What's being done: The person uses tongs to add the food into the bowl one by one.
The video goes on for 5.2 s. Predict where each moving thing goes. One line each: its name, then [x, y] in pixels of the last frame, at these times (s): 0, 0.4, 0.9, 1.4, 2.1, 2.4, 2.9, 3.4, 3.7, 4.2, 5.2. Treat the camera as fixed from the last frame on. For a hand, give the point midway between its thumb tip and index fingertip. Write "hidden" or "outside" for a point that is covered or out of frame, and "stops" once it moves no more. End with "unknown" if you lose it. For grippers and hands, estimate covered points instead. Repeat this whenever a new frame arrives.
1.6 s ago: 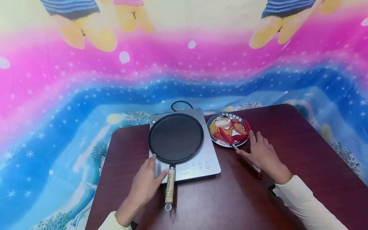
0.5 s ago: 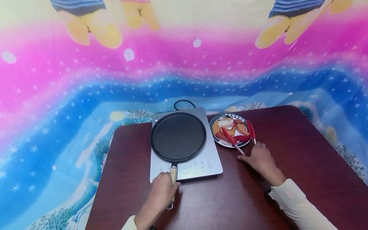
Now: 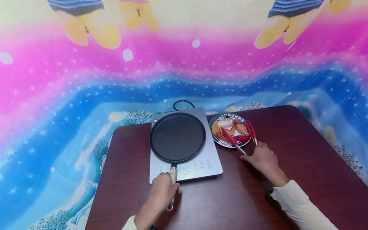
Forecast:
red-tipped metal tongs: [249, 148] [260, 139] [262, 137] [260, 136] [258, 136] [259, 136] [261, 135] [255, 132] [245, 129] [227, 123] [200, 117]
fried chicken piece: [242, 128] [242, 128] [242, 128] [242, 128] [241, 128] [241, 128] [238, 124] [229, 117] [220, 114] [201, 111] [177, 110]
right hand: [253, 153] [262, 140] [265, 142] [263, 144] [260, 141] [260, 142] [262, 142] [257, 137] [247, 133] [228, 126] [203, 120]

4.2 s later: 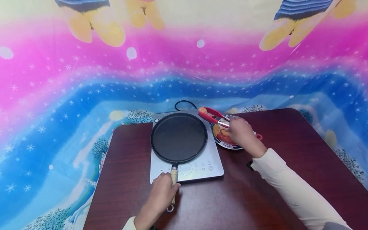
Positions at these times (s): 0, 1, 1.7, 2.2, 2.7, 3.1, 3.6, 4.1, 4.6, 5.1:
red-tipped metal tongs: [229, 124] [202, 118] [196, 119] [195, 120] [195, 120] [195, 121] [197, 122] [207, 119] [229, 121] [256, 124]
fried chicken piece: [204, 111] [179, 110] [175, 115] stops
right hand: [230, 128] [205, 121] [199, 124] [197, 125] [197, 126] [197, 127] [198, 127] [207, 120] [229, 123] [258, 124]

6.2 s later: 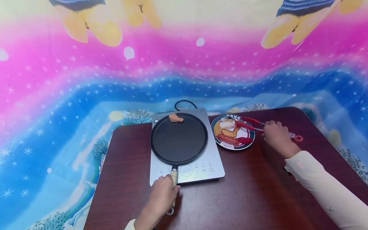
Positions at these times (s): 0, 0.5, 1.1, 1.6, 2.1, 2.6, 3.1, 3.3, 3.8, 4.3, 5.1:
red-tipped metal tongs: [265, 128] [264, 126] [264, 128] [265, 128] [263, 124] [248, 120] [232, 119] [226, 120] [213, 124] [212, 126] [212, 128]
reddish-brown shrimp: [240, 122] [240, 122] [240, 122] [240, 122] [237, 117] [221, 112] [205, 113] [199, 114] [189, 122] stops
right hand: [267, 132] [268, 129] [267, 132] [267, 132] [264, 127] [250, 123] [233, 123] [226, 124] [215, 127] stops

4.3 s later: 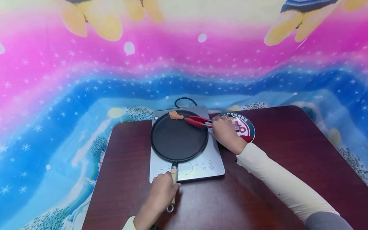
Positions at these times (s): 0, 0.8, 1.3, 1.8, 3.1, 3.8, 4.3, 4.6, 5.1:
red-tipped metal tongs: [213, 124] [213, 126] [214, 126] [242, 119] [275, 141] [274, 140] [274, 140] [277, 138] [275, 132]
dark red meat slice: [247, 139] [247, 139] [247, 139] [247, 139] [247, 139] [245, 137] [245, 137] [247, 136] [242, 127]
right hand: [216, 126] [215, 127] [216, 126] [242, 121] [277, 149] [276, 147] [276, 146] [279, 145] [275, 137]

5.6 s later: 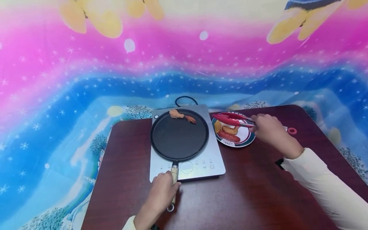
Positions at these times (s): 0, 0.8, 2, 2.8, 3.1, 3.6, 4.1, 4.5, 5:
red-tipped metal tongs: [254, 123] [217, 120] [194, 124] [190, 124] [190, 125] [190, 126] [201, 122] [227, 125] [254, 136]
dark red meat slice: [221, 117] [188, 116] [171, 121] [169, 121] stops
right hand: [253, 126] [218, 124] [196, 127] [192, 129] [192, 129] [191, 129] [200, 124] [226, 123] [254, 137]

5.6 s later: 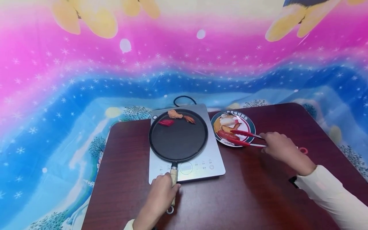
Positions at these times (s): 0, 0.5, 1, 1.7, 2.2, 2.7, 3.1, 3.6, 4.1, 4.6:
red-tipped metal tongs: [263, 141] [261, 139] [262, 141] [264, 142] [264, 139] [254, 133] [240, 129] [221, 127] [212, 127] [202, 125]
red sausage: [228, 136] [228, 136] [228, 136] [228, 137] [227, 132] [216, 127] [202, 124] [188, 125] [180, 126] [171, 128]
right hand: [263, 145] [261, 143] [260, 146] [261, 144] [261, 141] [250, 134] [236, 130] [221, 128] [212, 128] [202, 127]

